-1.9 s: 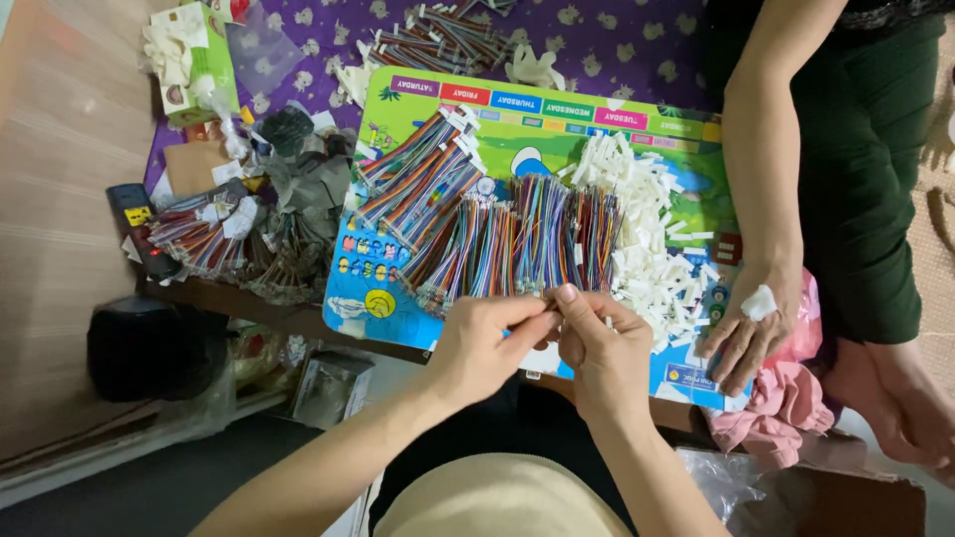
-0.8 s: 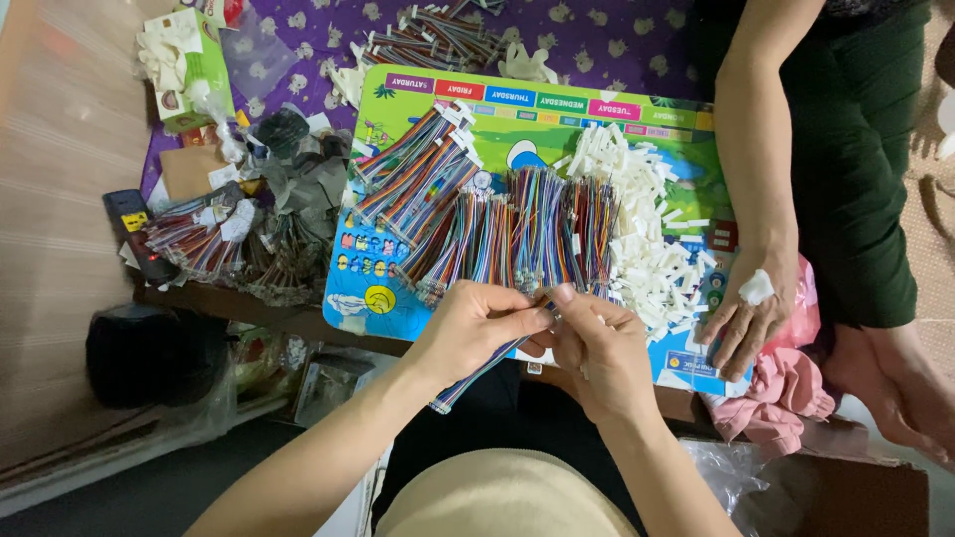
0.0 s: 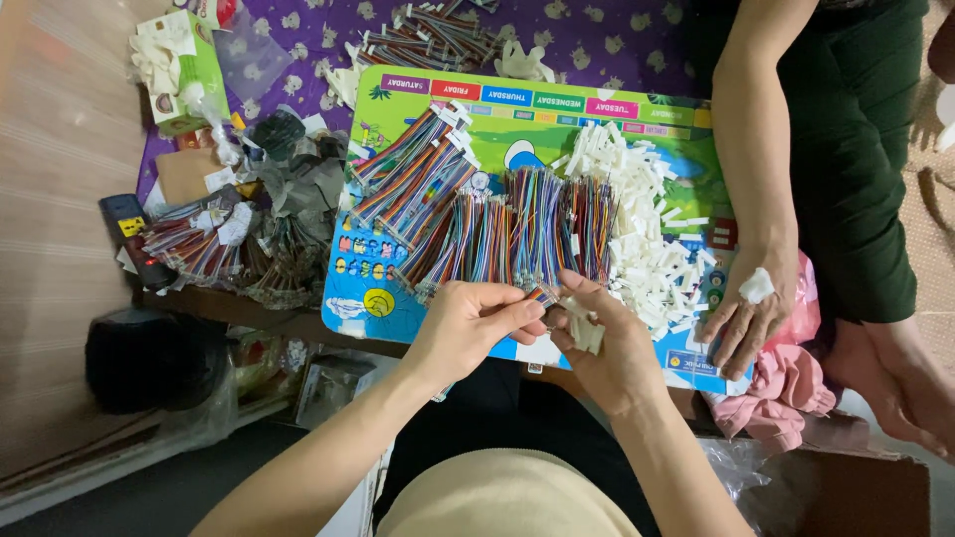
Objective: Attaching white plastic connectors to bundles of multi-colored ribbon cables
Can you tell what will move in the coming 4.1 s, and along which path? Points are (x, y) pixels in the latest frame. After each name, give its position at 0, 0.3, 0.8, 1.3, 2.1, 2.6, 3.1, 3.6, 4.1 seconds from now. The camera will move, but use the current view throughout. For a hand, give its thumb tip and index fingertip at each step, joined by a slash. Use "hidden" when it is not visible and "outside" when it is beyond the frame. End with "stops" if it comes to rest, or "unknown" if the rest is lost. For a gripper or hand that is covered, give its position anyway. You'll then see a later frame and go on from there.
multi-colored ribbon cable: (489, 343) (492, 342) (493, 353) (491, 349) (481, 354) (468, 347) (471, 348) (464, 349) (460, 349)
white plastic connector: hidden (561, 296) (564, 315) (557, 318) (544, 332) (558, 330) (557, 335) (554, 340) (549, 344)
handful of white connectors: (583, 328) (594, 333) (591, 346) (589, 352) (588, 343) (605, 356) (605, 362) (599, 356) (594, 360)
left hand: (544, 308)/(545, 321) (542, 312)/(546, 323) (554, 344)/(556, 353) (549, 342)/(552, 349) (534, 356)/(542, 361) (531, 342)/(534, 348) (530, 344)/(532, 352) (524, 353)/(527, 357) (522, 356)/(524, 359)
right hand: (582, 300)/(564, 277) (584, 291)/(567, 279) (561, 316)/(550, 295) (558, 326)/(551, 317) (553, 356)/(542, 341) (567, 343)/(554, 321) (567, 348)/(552, 326) (563, 354)/(552, 333) (558, 361)/(545, 340)

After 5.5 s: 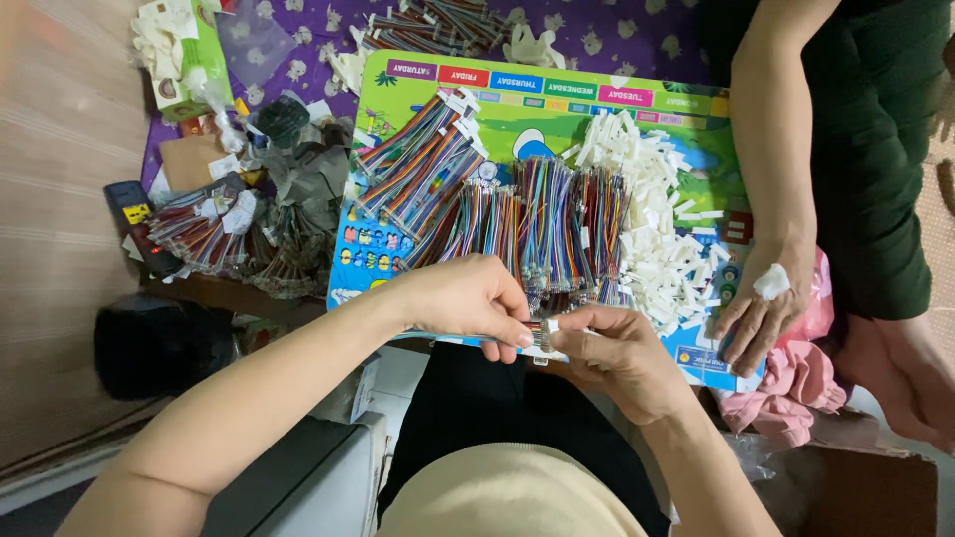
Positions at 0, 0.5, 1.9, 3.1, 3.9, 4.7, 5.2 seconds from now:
multi-colored ribbon cable: (469, 337) (473, 336) (470, 336) (482, 324) (456, 331) (418, 178) (418, 178)
white plastic connector: (551, 331) (557, 330) (549, 331) (556, 321) (528, 311) (457, 146) (457, 146)
left hand: (524, 341)/(528, 343) (530, 342)/(531, 347) (522, 345)/(523, 350) (530, 325)/(522, 349) (506, 317)/(506, 341) (495, 307)/(483, 275) (494, 283)/(495, 290)
right hand: (556, 350)/(552, 333) (558, 344)/(553, 327) (550, 344)/(549, 336) (547, 333)/(551, 328) (538, 323)/(537, 324) (534, 297)/(526, 313) (511, 285)/(497, 298)

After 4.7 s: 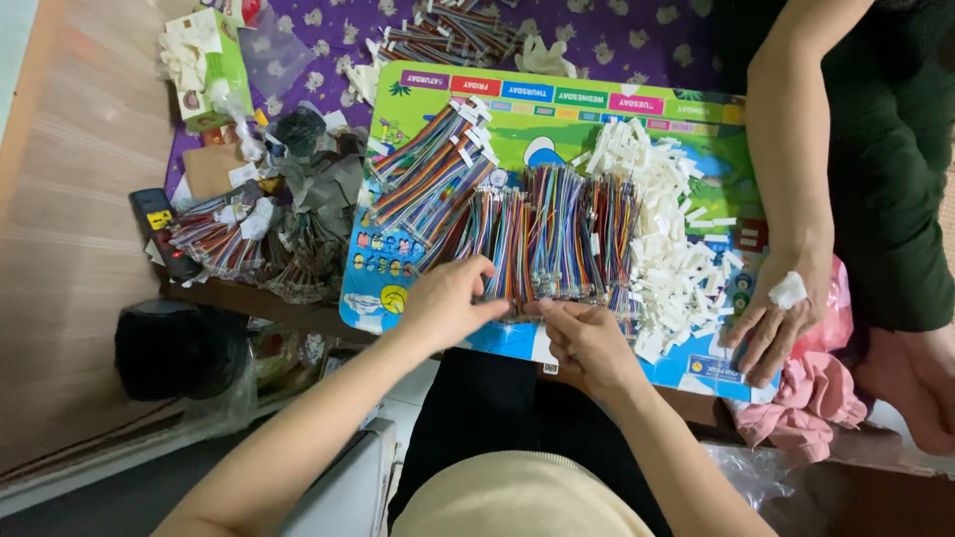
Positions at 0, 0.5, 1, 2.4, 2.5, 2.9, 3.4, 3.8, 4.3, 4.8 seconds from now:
multi-colored ribbon cable: hidden (525, 244) (545, 243) (509, 358) (512, 360) (510, 365) (509, 347) (496, 338) (496, 359) (475, 349)
handful of white connectors: hidden hidden hidden hidden (611, 336) (606, 339) (601, 343) (589, 325) (599, 341) (609, 359)
left hand: (505, 312)/(494, 281) (504, 288)/(504, 296) (541, 290)/(530, 306) (564, 317)/(559, 327) (566, 322)/(563, 326) (568, 325)/(564, 333) (564, 314)/(559, 330) (548, 304)/(551, 322) (558, 339)/(555, 353) (540, 349)/(540, 357)
right hand: (544, 303)/(536, 319) (521, 290)/(507, 303) (545, 315)/(547, 356) (581, 272)/(585, 344) (593, 267)/(587, 350) (572, 276)/(574, 330) (598, 272)/(564, 312) (591, 307)/(559, 279) (557, 317)/(542, 316) (576, 340)/(563, 322)

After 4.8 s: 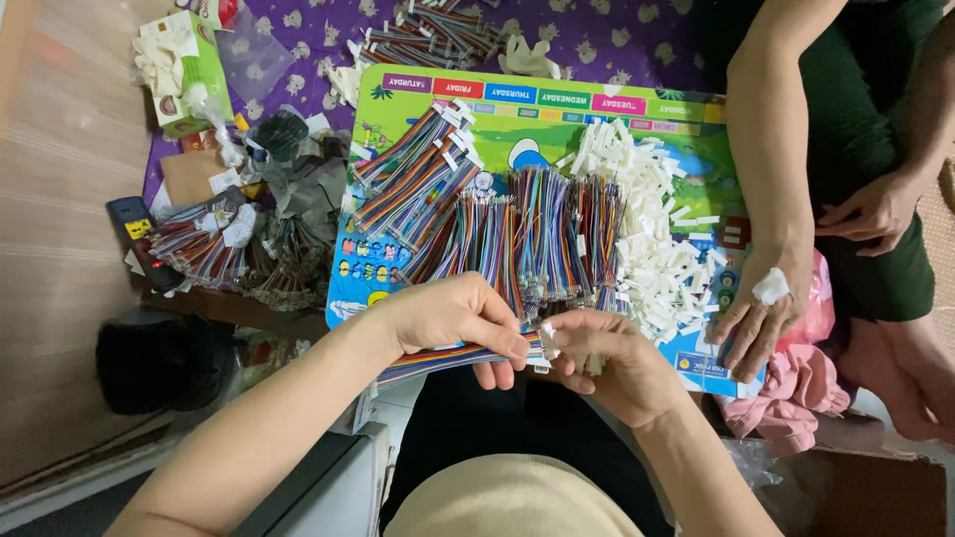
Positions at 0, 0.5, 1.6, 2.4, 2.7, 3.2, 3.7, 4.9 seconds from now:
white plastic connector: (548, 333) (544, 337) (542, 338) (543, 355) (539, 356) (546, 366) (538, 347) (534, 349)
handful of white connectors: (594, 362) (594, 364) (590, 344) (594, 350) (591, 352) hidden hidden (582, 350)
left hand: (524, 355)/(525, 364) (522, 356)/(521, 365) (519, 356)/(518, 363) (520, 368)/(520, 375) (517, 368)/(516, 374) (522, 375)/(510, 386) (515, 364)/(508, 377) (505, 365)/(503, 379)
right hand: (562, 344)/(547, 326) (555, 346)/(544, 332) (548, 346)/(545, 339) (542, 367)/(540, 353) (542, 366)/(539, 353) (551, 368)/(540, 364) (540, 350)/(537, 366) (535, 361)/(532, 352)

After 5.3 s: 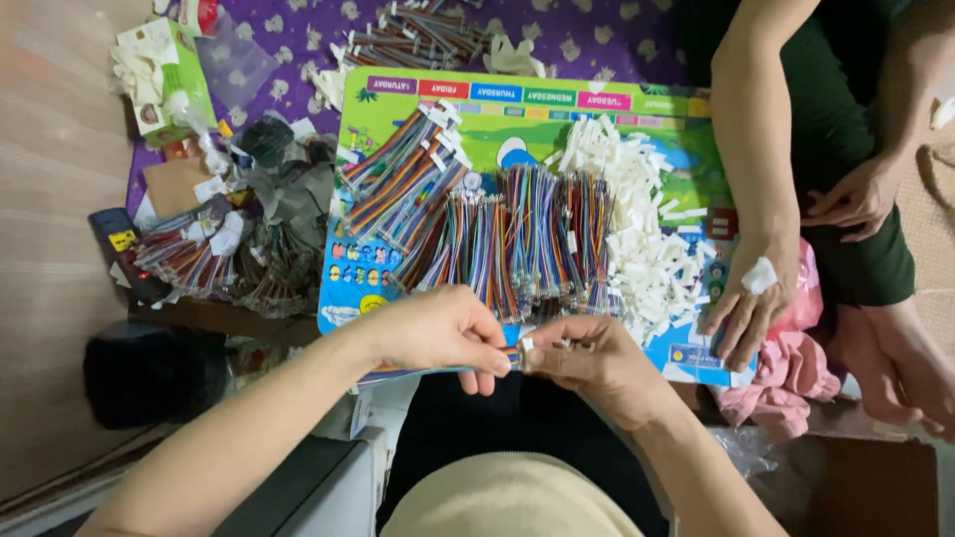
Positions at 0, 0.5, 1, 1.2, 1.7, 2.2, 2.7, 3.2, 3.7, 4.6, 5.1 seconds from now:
multi-colored ribbon cable: (440, 368) (434, 367) (436, 366) (434, 364) (425, 357) (444, 348) (452, 356) (465, 344) (465, 345) (465, 356) (464, 348)
left hand: (501, 365)/(503, 378) (501, 373)/(499, 380) (505, 369)/(492, 384) (501, 369)/(490, 382) (494, 370)/(483, 379) (507, 347)/(507, 366) (509, 332)/(510, 355) (502, 346)/(511, 363) (507, 341)/(512, 363) (517, 330)/(501, 344) (503, 345)/(488, 356)
right hand: (526, 362)/(522, 347) (519, 372)/(516, 355) (524, 358)/(521, 357) (521, 359)/(516, 356) (515, 367)/(513, 364) (529, 348)/(528, 337) (536, 354)/(533, 338) (539, 349)/(536, 339) (531, 351)/(533, 344) (537, 354)/(536, 344) (535, 344)/(534, 336)

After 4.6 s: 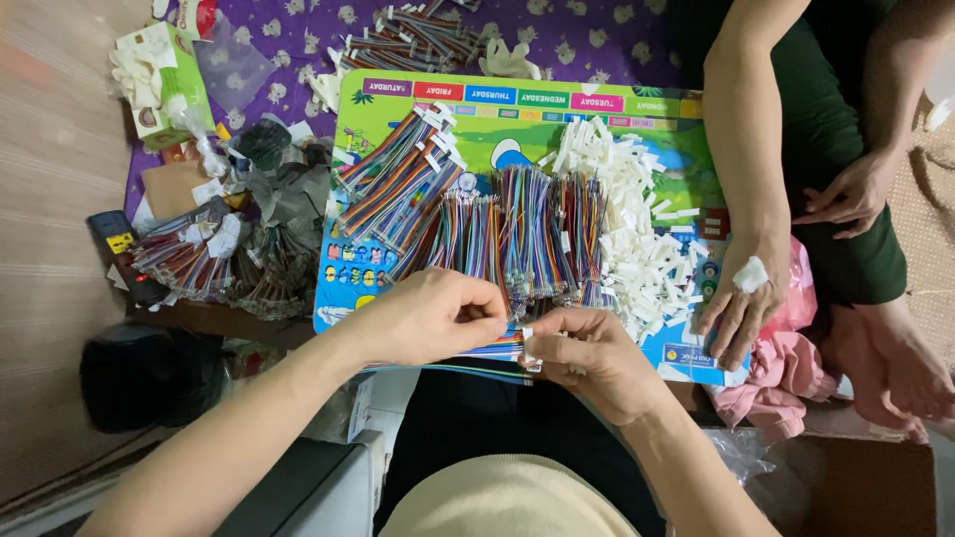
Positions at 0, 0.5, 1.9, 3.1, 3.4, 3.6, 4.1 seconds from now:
multi-colored ribbon cable: (455, 352) (455, 345) (457, 320) (455, 318) (454, 308) stops
white plastic connector: (528, 340) (525, 331) (544, 306) (544, 308) (543, 306) stops
left hand: (505, 325)/(490, 340) (492, 341)/(477, 352) (522, 342)/(522, 336) (515, 328)/(510, 329) (504, 320)/(500, 320) (511, 321)/(504, 325) (522, 314)/(520, 316)
right hand: (526, 351)/(526, 340) (525, 341)/(524, 333) (546, 313)/(536, 310) (552, 316)/(542, 315) (549, 316)/(540, 313) (548, 313)/(539, 311) (552, 308)/(542, 308)

